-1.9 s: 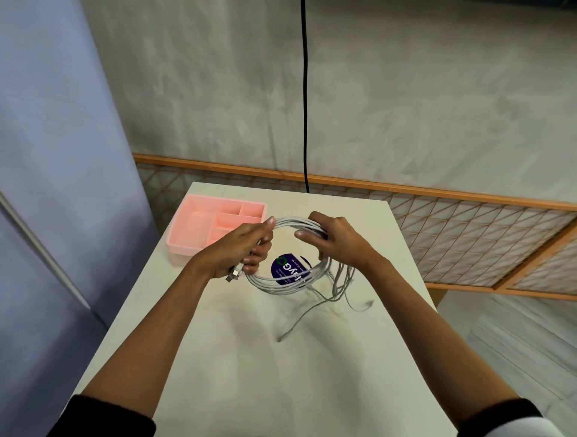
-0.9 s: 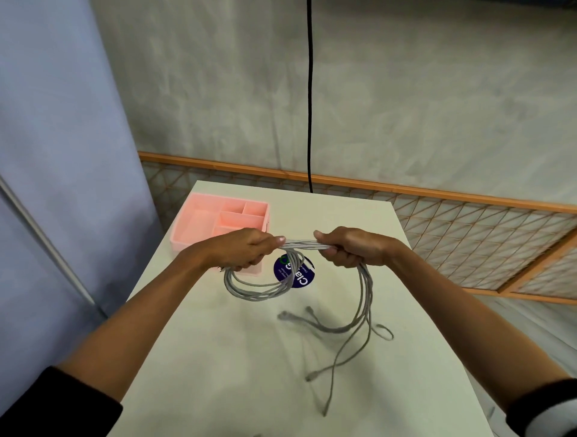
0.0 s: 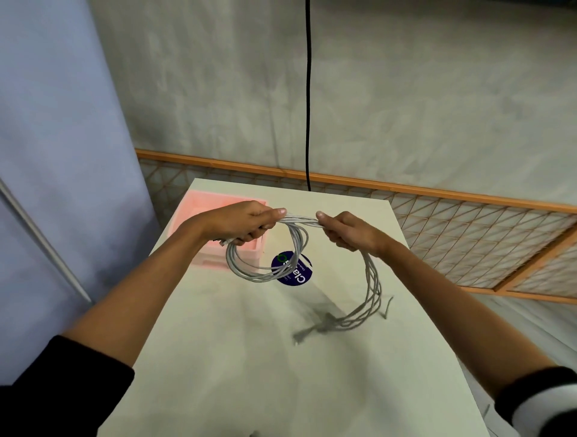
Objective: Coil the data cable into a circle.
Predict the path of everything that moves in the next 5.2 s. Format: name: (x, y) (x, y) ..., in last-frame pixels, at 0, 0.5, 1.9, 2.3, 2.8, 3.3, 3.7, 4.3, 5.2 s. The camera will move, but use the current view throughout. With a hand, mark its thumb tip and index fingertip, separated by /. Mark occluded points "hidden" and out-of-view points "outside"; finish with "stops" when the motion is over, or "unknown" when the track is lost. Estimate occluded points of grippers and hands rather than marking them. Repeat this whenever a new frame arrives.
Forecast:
bundle of white data cables: (296, 227) (285, 229) (268, 220) (260, 221) (267, 212) (250, 218) (254, 226) (256, 225) (249, 221)
left hand: (287, 211)/(261, 228) (272, 214)/(247, 229) (249, 203)/(229, 221) (238, 203)/(215, 220) (249, 196)/(227, 214) (233, 200)/(209, 217) (236, 210)/(213, 227) (237, 205)/(217, 223) (231, 201)/(207, 219)
right hand: (315, 212)/(338, 235) (338, 228)/(338, 246) (352, 248)/(365, 254) (345, 242)/(351, 236) (371, 224)/(366, 218) (346, 242)/(356, 258) (360, 241)/(368, 266) (360, 237)/(374, 263) (371, 257)/(391, 269)

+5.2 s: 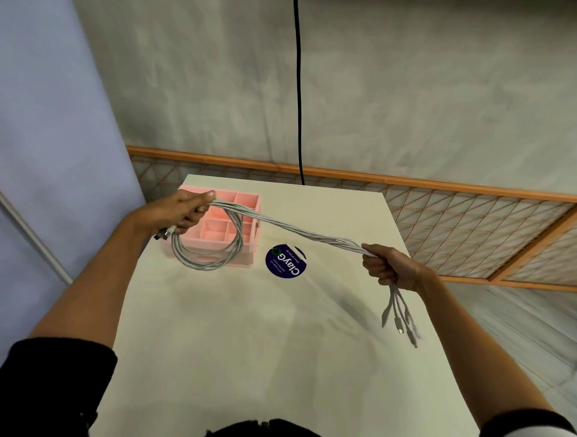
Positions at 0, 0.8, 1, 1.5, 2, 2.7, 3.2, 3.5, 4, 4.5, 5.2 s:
bundle of white data cables: (239, 213) (233, 216) (236, 215) (289, 233) (302, 234) (308, 237) (304, 238) (300, 235) (289, 221) (269, 235) (282, 232)
left hand: (220, 193)/(197, 212) (213, 198)/(194, 217) (214, 200)/(193, 219) (261, 215)/(244, 239) (279, 215)/(259, 236) (287, 213)/(262, 233) (279, 201)/(259, 223) (267, 196)/(251, 219) (261, 199)/(252, 221) (256, 224)/(257, 242) (239, 219)/(232, 240)
right hand: (362, 247)/(381, 258) (370, 231)/(370, 253) (385, 226)/(388, 247) (361, 192)/(365, 209) (313, 213)/(324, 221) (298, 207)/(302, 215) (280, 237)/(298, 245) (298, 213)/(301, 255) (294, 239)/(313, 222) (280, 196)/(277, 204) (395, 173)/(389, 182)

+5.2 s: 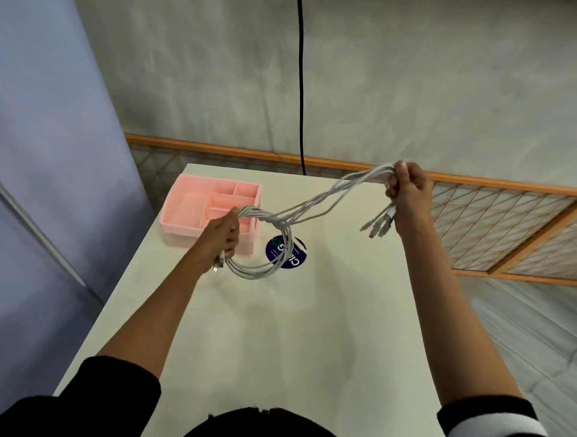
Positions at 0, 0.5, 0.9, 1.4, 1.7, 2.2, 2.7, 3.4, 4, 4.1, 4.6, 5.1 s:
bundle of white data cables: (282, 222) (267, 207) (299, 204) (304, 201) (303, 232) (308, 220) (331, 225) (324, 243) (310, 247) (310, 247) (312, 260) (312, 260)
left hand: (239, 209)/(231, 229) (220, 169)/(214, 195) (256, 159)/(247, 186) (262, 172)/(261, 199) (279, 183)/(277, 206) (256, 181)/(253, 204) (276, 190)/(276, 215) (279, 199)/(263, 206) (275, 201)/(266, 207) (274, 202)/(265, 206) (244, 184)/(276, 233) (284, 186)/(267, 214)
right hand: (399, 162)/(392, 172) (354, 257)/(347, 256) (307, 285)/(310, 275) (296, 209)/(303, 226) (299, 190)/(297, 186) (299, 200)/(311, 218) (326, 178)/(325, 195) (329, 178)/(328, 204) (322, 183)/(322, 202) (319, 182)/(321, 202) (312, 184)/(315, 204) (301, 189)/(307, 207)

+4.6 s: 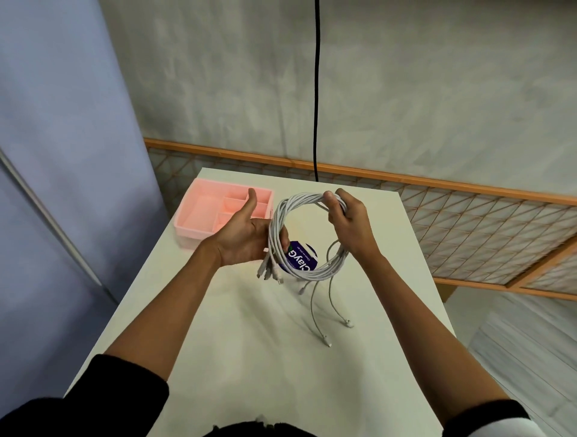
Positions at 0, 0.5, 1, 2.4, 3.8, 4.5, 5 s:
bundle of white data cables: (325, 268) (324, 269) (326, 272) (303, 231) (299, 222) (300, 220) (292, 218)
left hand: (259, 191)/(289, 241) (298, 194)/(280, 221) (301, 211)/(293, 222) (294, 222)/(291, 228) (289, 221)/(288, 220) (293, 213)/(293, 210) (285, 213)/(284, 207)
right hand: (326, 192)/(329, 212) (315, 197)/(320, 216) (315, 198)/(316, 217) (320, 228)/(322, 233) (327, 217)/(326, 222) (336, 219)/(346, 244) (345, 223)/(355, 250)

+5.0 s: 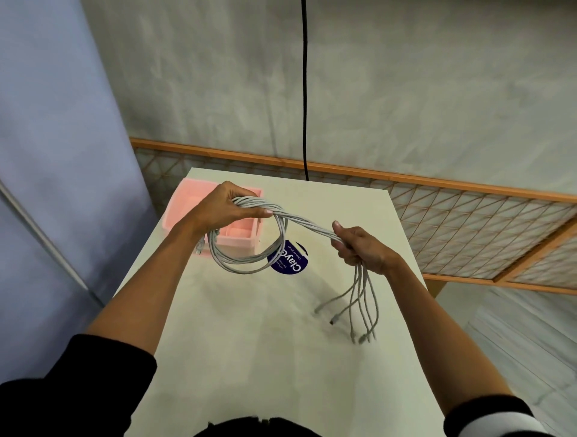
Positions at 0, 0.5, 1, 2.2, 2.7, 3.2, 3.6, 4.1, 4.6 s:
bundle of white data cables: (280, 217) (269, 208) (265, 209) (261, 209) (261, 206) (257, 210) (258, 208) (251, 209) (249, 209)
left hand: (273, 212)/(272, 206) (255, 204)/(259, 198) (252, 203)/(253, 200) (249, 204)/(248, 201) (250, 200)/(250, 196) (245, 206)/(244, 203) (247, 203)/(245, 201) (237, 205)/(235, 202) (236, 204)/(234, 201)
right hand: (333, 221)/(344, 248) (351, 231)/(356, 254) (349, 247)/(346, 261) (361, 239)/(359, 251) (362, 235)/(355, 253) (362, 251)/(358, 268) (367, 242)/(371, 264) (371, 243)/(374, 261) (367, 247)/(371, 260)

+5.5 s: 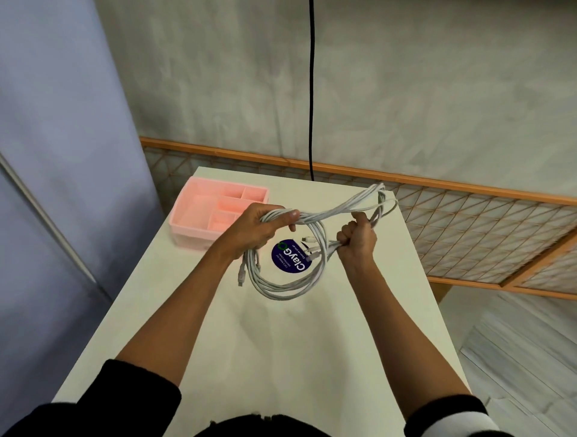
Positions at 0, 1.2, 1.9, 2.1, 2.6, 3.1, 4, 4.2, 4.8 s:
bundle of white data cables: (316, 225) (323, 245) (322, 241) (321, 240) (318, 239) (311, 237) (286, 239) (284, 238) (282, 230)
left hand: (299, 209)/(297, 227) (314, 230)/(313, 234) (309, 226)/(309, 231) (309, 225)/(307, 230) (302, 219)/(297, 229) (300, 219)/(295, 223) (276, 223)/(270, 235) (276, 227)/(266, 236) (250, 211)/(247, 223)
right hand: (348, 219)/(357, 225) (309, 234)/(303, 242) (313, 235)/(309, 244) (313, 223)/(307, 244) (315, 239)/(310, 252) (290, 268)/(299, 265) (290, 218)/(293, 223) (304, 195)/(305, 204) (375, 225)/(375, 236)

